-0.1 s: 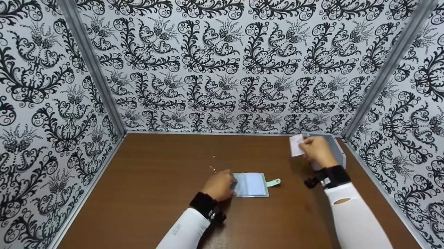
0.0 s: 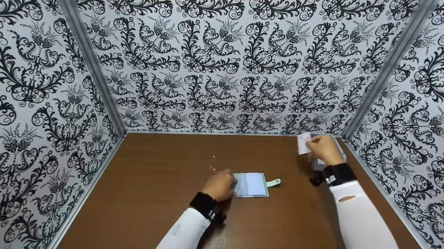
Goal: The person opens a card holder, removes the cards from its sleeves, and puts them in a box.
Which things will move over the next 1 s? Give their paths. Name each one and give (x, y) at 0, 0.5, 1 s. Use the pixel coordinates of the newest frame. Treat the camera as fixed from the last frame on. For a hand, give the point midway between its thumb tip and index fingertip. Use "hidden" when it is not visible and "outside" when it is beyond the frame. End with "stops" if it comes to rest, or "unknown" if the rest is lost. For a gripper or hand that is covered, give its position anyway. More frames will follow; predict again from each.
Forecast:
white card: (304, 143) (328, 142) (328, 150)
right hand: (308, 146) (332, 146) (332, 156)

